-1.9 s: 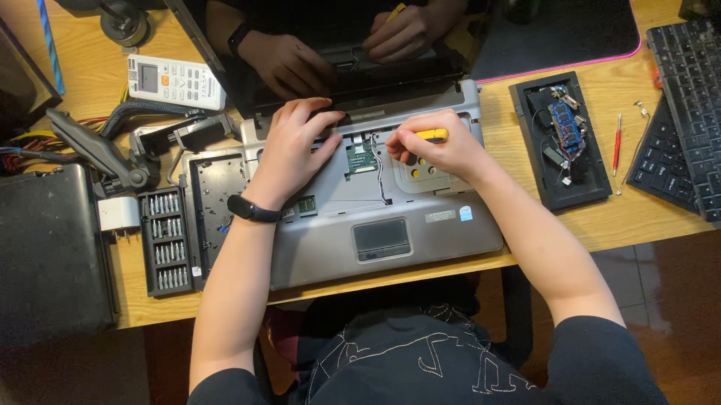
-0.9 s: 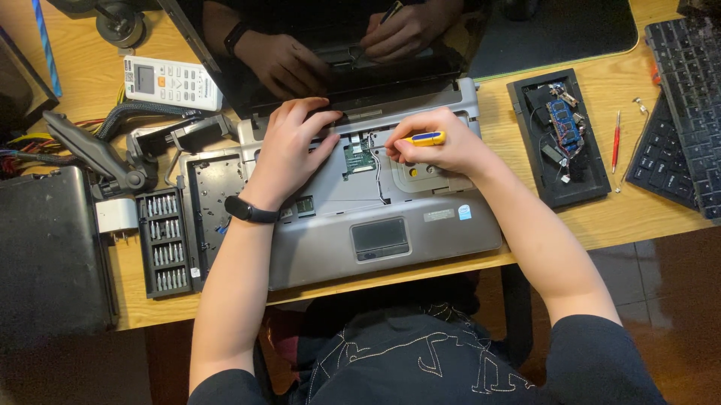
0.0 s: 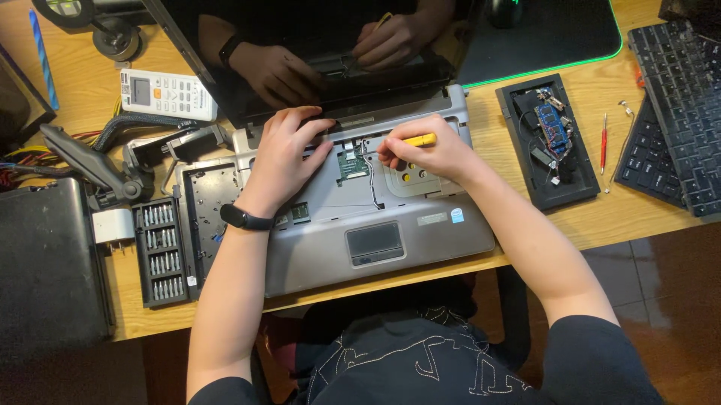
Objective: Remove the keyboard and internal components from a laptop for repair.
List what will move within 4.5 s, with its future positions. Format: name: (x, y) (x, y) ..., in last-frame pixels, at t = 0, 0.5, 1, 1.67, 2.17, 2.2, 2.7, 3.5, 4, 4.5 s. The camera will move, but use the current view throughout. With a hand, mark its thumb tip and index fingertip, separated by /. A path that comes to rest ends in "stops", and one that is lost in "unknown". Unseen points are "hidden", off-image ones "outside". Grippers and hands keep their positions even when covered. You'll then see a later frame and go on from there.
yellow-handled screwdriver: (411, 142) (409, 140) (409, 141) (409, 140) (410, 139) (411, 138) (415, 139) (400, 156) (401, 150) (402, 148)
right hand: (389, 144)/(383, 153) (388, 142)/(380, 151) (386, 145)/(380, 154) (387, 140)/(380, 151) (388, 142)/(382, 150) (388, 141)/(381, 150) (390, 140)/(384, 151) (375, 158)/(372, 166) (376, 154)/(371, 161) (376, 152)/(372, 161)

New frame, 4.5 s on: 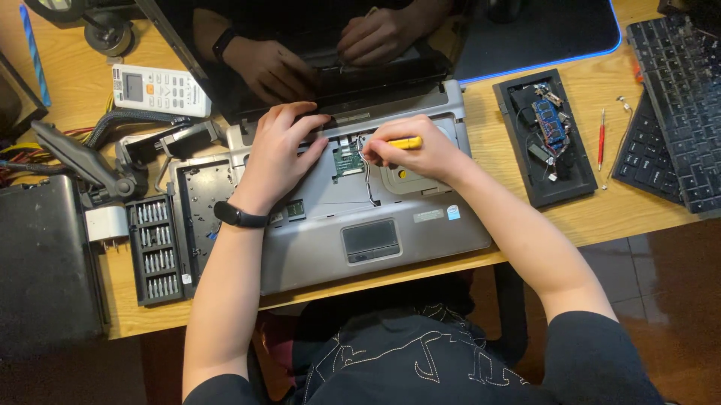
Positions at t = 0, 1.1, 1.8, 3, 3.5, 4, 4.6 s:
yellow-handled screwdriver: (399, 144) (395, 144) (398, 142) (620, 137) outside (576, 167) (428, 224)
long gray laptop hinge cover: (346, 115) (346, 115) (346, 115) (548, 93) (699, 112) (691, 126) (691, 126)
left hand: (323, 143)/(324, 120) (323, 142)/(323, 119) (322, 143)/(322, 121) (298, 229)/(302, 206) (358, 248)/(364, 225) (371, 253)/(375, 228) (385, 272)/(390, 236)
right hand: (372, 148)/(369, 157) (372, 146)/(369, 153) (378, 141)/(371, 152) (585, 159)/(612, 133) (684, 145)/outside (578, 166)/(609, 148) (409, 245)/(409, 219)

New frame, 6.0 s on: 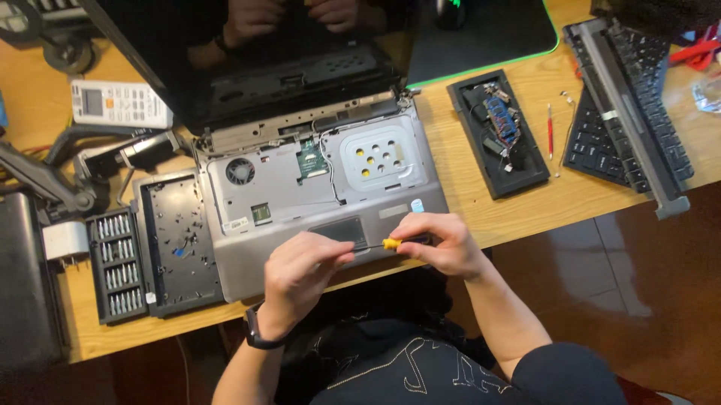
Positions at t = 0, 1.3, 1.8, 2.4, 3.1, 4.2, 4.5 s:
yellow-handled screwdriver: (393, 244) (462, 156) stops
silver precision screwdriver handle: hidden (426, 80) (420, 82) (423, 83) (449, 74) (384, 272) (380, 273)
left hand: (350, 255)/(346, 243) (361, 240)/(355, 237) (362, 238)/(356, 236) (363, 239)/(357, 237) (362, 241)/(357, 239) (339, 282)/(340, 275) (337, 282)/(336, 278)
right hand: (400, 250)/(397, 237) (427, 99)/(420, 86) (427, 95)/(425, 80) (432, 83)/(436, 76) (467, 70)/(469, 71) (386, 274)/(380, 254) (385, 277)/(380, 261)

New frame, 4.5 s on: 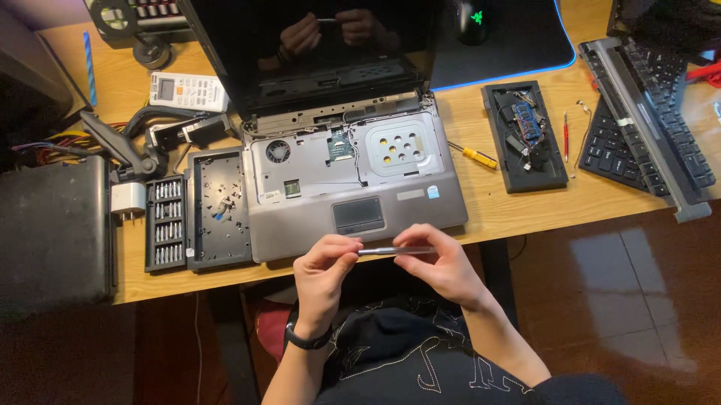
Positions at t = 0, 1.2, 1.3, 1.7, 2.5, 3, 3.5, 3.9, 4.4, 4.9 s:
silver precision screwdriver handle: (397, 251) (412, 232) (415, 230) (419, 228) (416, 223) (424, 206) hidden hidden hidden hidden
black screwdriver bit holder: (166, 224) (166, 224) (166, 224) (166, 224) (167, 217) (164, 223) (178, 212) (370, 214) (390, 211) (372, 221)
left hand: (357, 255)/(357, 250) (161, 199)/(154, 196) (165, 201)/(161, 199) (188, 211)/(170, 200) (182, 222)/(162, 208) (173, 219)/(118, 198) (158, 201)/(178, 196) (353, 202)/(354, 183) (390, 232)/(381, 194) (367, 229)/(319, 185)
right hand: (402, 256)/(398, 243) (419, 238)/(410, 225) (421, 237)/(411, 224) (430, 233)/(419, 221) (425, 232)/(412, 217) (427, 222)/(424, 193) (450, 226)/(438, 208) (409, 252)/(396, 240) (409, 247)/(395, 233) (398, 253)/(381, 242)

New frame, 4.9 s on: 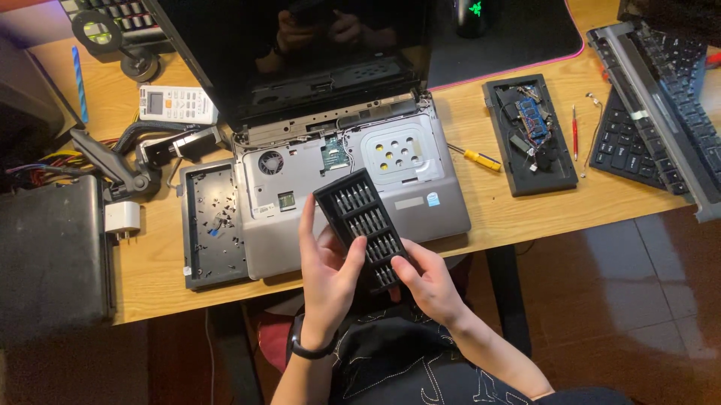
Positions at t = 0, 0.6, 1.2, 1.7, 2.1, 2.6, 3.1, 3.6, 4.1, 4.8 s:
black screwdriver bit holder: (365, 231) (362, 243) (370, 229) (368, 229) (367, 231) (364, 233) (368, 231) (371, 229) (375, 226) (389, 219)
left hand: (360, 239)/(311, 195) (338, 231)/(338, 208) (364, 235)/(353, 210) (364, 230)/(355, 211) (362, 227)/(353, 207) (359, 227)/(351, 206) (364, 226)/(334, 211) (372, 225)/(358, 214) (369, 230)/(363, 211) (333, 225)/(342, 220)
right hand: (394, 261)/(378, 250) (391, 268)/(380, 268) (397, 260)/(382, 251) (394, 261)/(382, 252) (392, 263)/(382, 259) (391, 265)/(380, 262) (391, 263)/(385, 260) (396, 260)/(389, 254) (398, 258)/(390, 251) (410, 248)/(395, 246)

